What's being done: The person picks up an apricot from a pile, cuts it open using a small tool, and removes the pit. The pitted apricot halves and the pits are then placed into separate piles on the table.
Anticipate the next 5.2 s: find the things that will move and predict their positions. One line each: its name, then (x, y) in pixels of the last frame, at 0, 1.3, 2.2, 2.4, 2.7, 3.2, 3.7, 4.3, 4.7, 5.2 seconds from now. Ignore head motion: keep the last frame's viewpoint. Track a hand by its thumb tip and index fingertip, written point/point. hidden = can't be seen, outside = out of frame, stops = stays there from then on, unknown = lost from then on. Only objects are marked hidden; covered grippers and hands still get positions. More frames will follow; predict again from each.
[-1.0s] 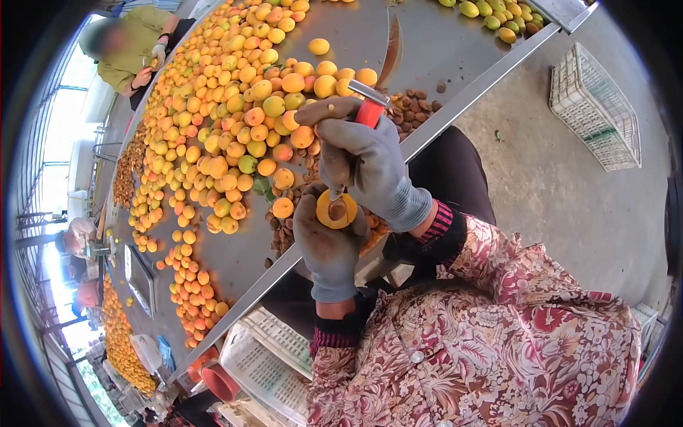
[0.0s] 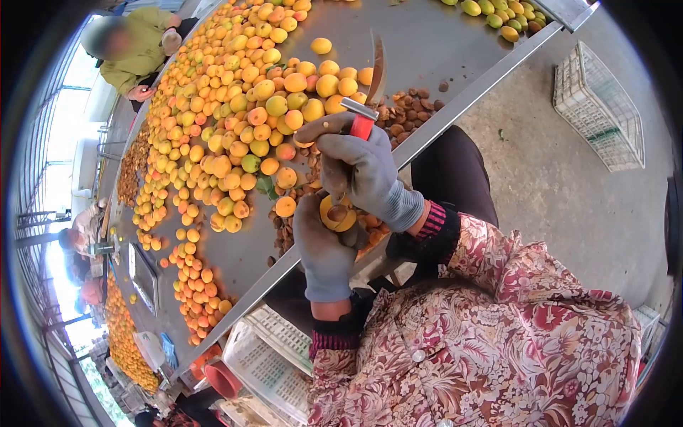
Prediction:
red-handled curved knife: (364, 117) (364, 119) (342, 111) (347, 115) (321, 121) (333, 118) (295, 190) (341, 130) (374, 106) (390, 102)
cut-open apricot: (337, 213) (337, 208) (314, 196) (311, 198) (314, 198) (299, 197) (291, 211) (283, 228) hidden hidden
left hand: (346, 205)/(337, 190) (316, 188)/(331, 180) (311, 183)/(302, 172) (322, 187)/(296, 173) (315, 185)/(307, 175) (316, 188)/(283, 168) (269, 186)/(290, 171) (268, 219)/(284, 212) (343, 249)/(335, 235) (283, 219)/(274, 195)
right hand: (323, 147)/(309, 142) (329, 140)/(319, 137) (312, 127)/(299, 125) (317, 130)/(304, 127) (297, 139)/(288, 136) (302, 129)/(290, 127) (299, 201)/(297, 184) (322, 157)/(325, 161) (373, 128)/(373, 130) (377, 108)/(368, 119)

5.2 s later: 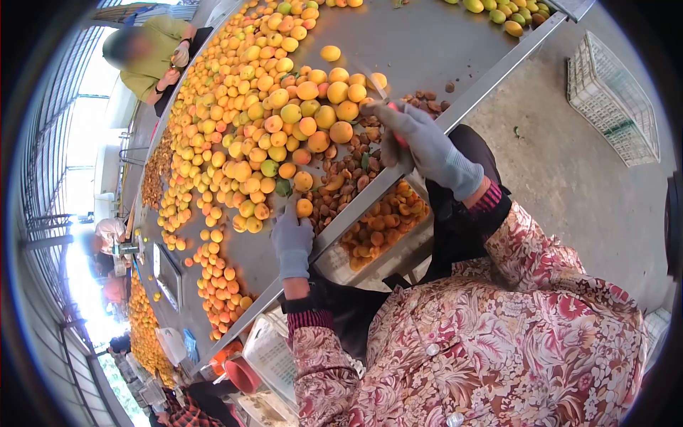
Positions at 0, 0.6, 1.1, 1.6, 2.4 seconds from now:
red-handled curved knife: (391, 108) (354, 228) (347, 239) (353, 235) (352, 224)
whole orange apricot: (304, 208) (286, 226) (299, 235) (302, 231) (309, 213)
left hand: (301, 219)/(291, 197) (295, 239)/(276, 210) (308, 243)/(293, 218) (301, 243)/(296, 216) (297, 225)/(313, 197)
right hand: (377, 115)/(372, 124) (356, 241)/(335, 219) (366, 249)/(348, 234) (362, 248)/(347, 230) (348, 235)/(338, 214)

